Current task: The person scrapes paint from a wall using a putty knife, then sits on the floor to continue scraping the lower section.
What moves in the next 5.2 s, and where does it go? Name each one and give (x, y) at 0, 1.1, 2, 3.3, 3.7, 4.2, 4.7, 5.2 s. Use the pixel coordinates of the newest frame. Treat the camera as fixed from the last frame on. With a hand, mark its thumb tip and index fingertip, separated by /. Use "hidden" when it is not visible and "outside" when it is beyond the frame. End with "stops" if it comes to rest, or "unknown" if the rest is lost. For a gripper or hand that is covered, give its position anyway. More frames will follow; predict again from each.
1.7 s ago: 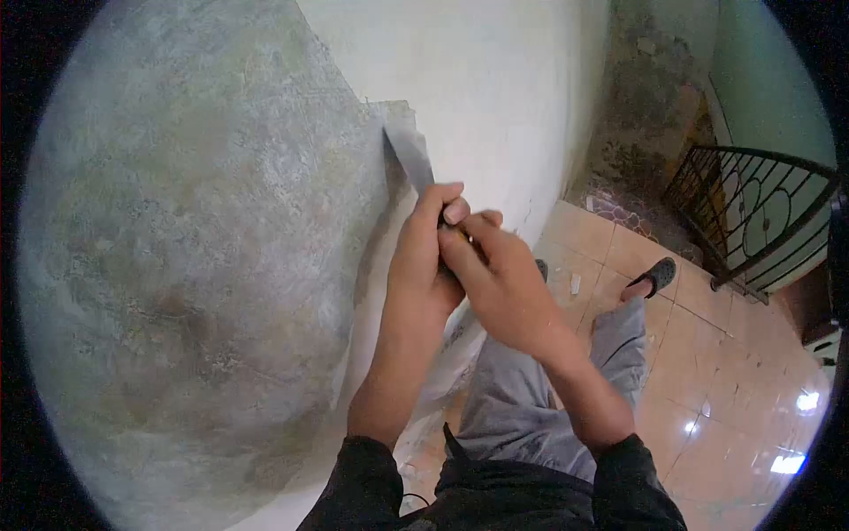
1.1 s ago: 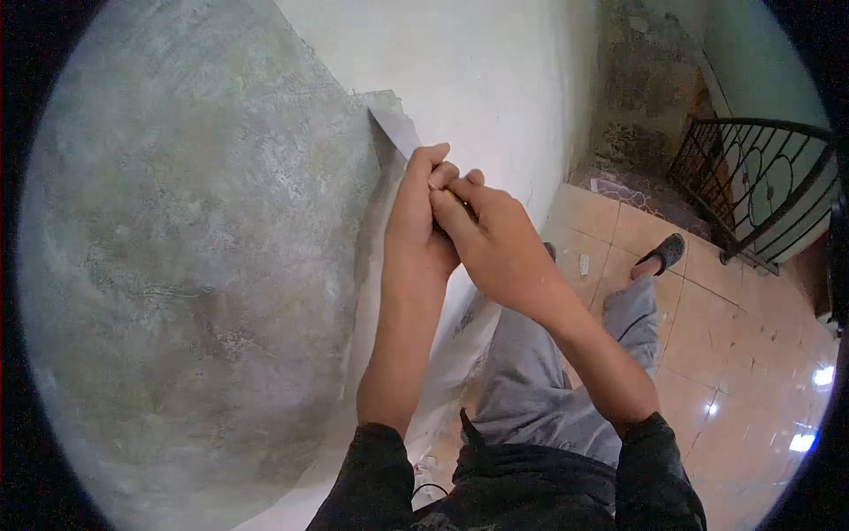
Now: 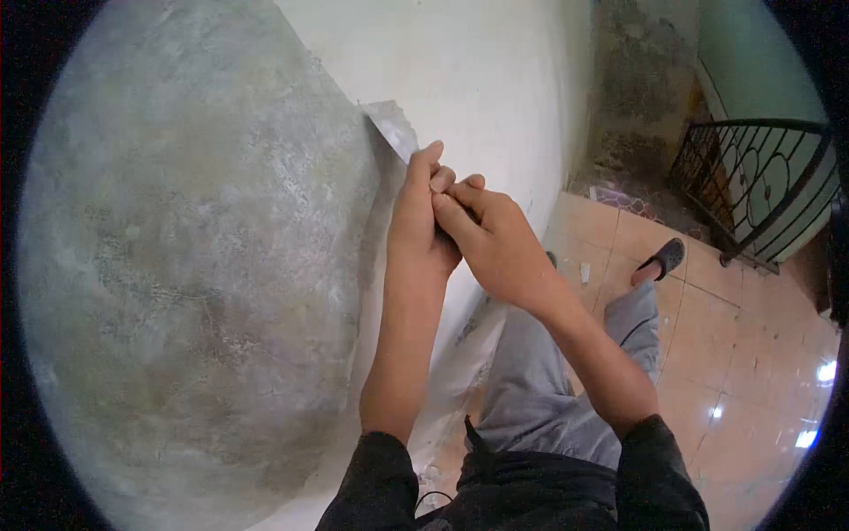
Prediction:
metal putty knife: (409, 153) (406, 147) (407, 136) (407, 130) (405, 136) (405, 150) (408, 142) (406, 137)
left hand: (433, 141)/(431, 177) (433, 132)/(435, 171) (429, 117)/(433, 159) (423, 111)/(431, 160) (421, 122)/(432, 168) (428, 138)/(436, 163) (434, 143)/(447, 145) (437, 145)/(443, 141)
right hand: (443, 201)/(443, 217) (446, 193)/(446, 213) (449, 174)/(446, 193) (443, 174)/(450, 200) (453, 184)/(454, 207) (440, 195)/(444, 209) (446, 188)/(446, 202) (441, 182)/(441, 194)

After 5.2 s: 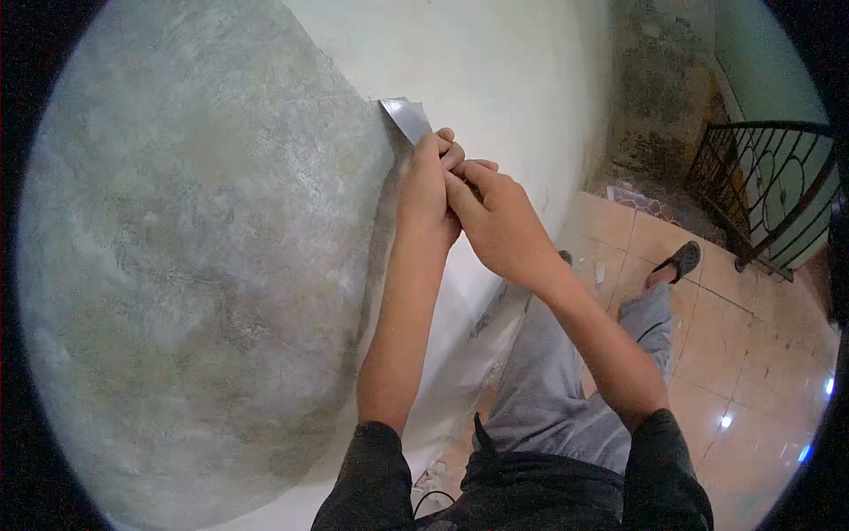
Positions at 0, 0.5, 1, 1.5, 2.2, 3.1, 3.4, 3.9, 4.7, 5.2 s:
metal putty knife: (419, 137) (420, 133) (423, 132) (424, 132) (488, 234) (522, 287) (424, 194) (430, 173) (412, 164) (405, 162)
left hand: (450, 145)/(457, 140) (446, 138)/(455, 135) (452, 127)/(462, 125) (451, 130)/(460, 126) (513, 234)/(522, 241) (536, 256)/(551, 287) (440, 157)/(463, 188) (444, 134)/(457, 167) (441, 134)/(434, 156) (435, 134)/(424, 149)
right hand: (453, 182)/(454, 194) (453, 178)/(453, 195) (463, 164)/(466, 182) (464, 166)/(464, 184) (518, 270)/(511, 279) (547, 312)/(543, 329) (463, 226)/(468, 264) (463, 199)/(466, 240) (446, 189)/(459, 221) (434, 186)/(447, 229)

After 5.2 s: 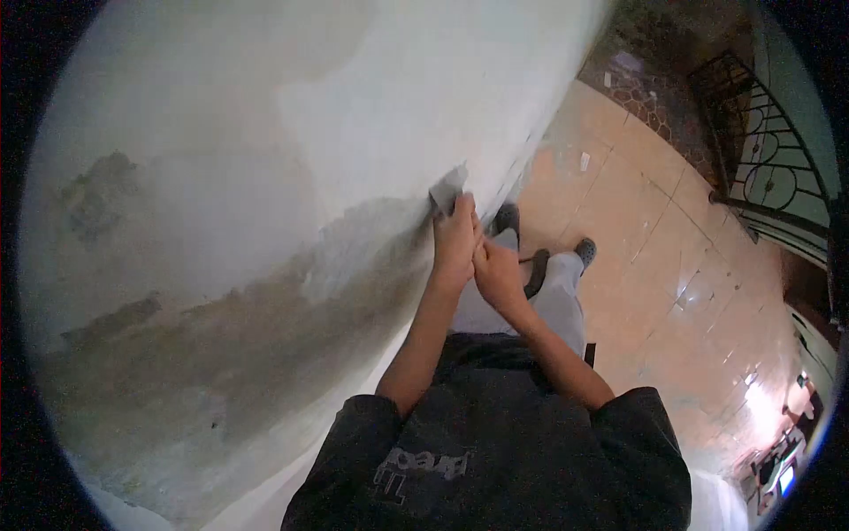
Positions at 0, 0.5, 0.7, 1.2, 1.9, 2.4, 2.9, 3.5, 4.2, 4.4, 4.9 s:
right hand: (472, 237)/(478, 251) (470, 254)/(477, 266) (470, 255)/(477, 268) (470, 249)/(477, 262) (468, 258)/(478, 274) (471, 255)/(482, 268) (473, 248)/(482, 262) (472, 253)/(483, 265) (470, 257)/(478, 269) stops

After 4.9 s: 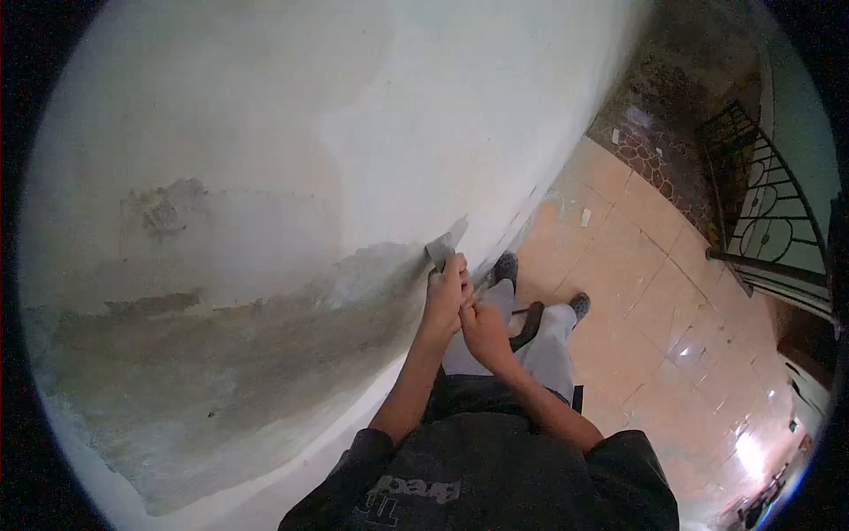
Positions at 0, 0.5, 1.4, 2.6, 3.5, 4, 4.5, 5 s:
right hand: (462, 300)/(468, 315) (468, 301)/(475, 316) (471, 302)/(483, 316) (465, 302)/(471, 320) (457, 308)/(460, 328) (449, 311)/(454, 335) (450, 306)/(455, 331) (453, 303)/(456, 327)

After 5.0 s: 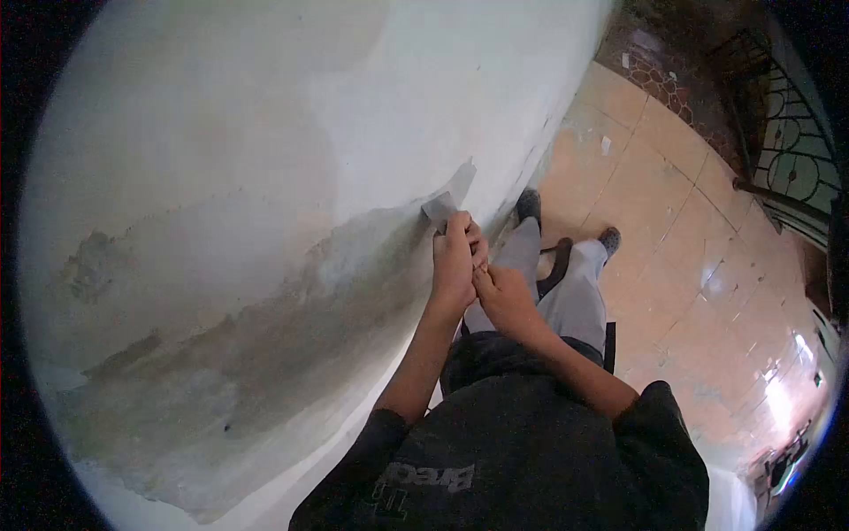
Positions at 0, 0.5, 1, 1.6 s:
metal putty knife: (443, 223) (444, 218) (442, 211) (517, 241)
left hand: (467, 213)/(467, 233) (467, 214)/(469, 229) (468, 206)/(468, 225) (531, 225)/(543, 237)
right hand: (470, 258)/(478, 282) (471, 264)/(482, 283) (474, 254)/(487, 270) (559, 281)/(555, 292)

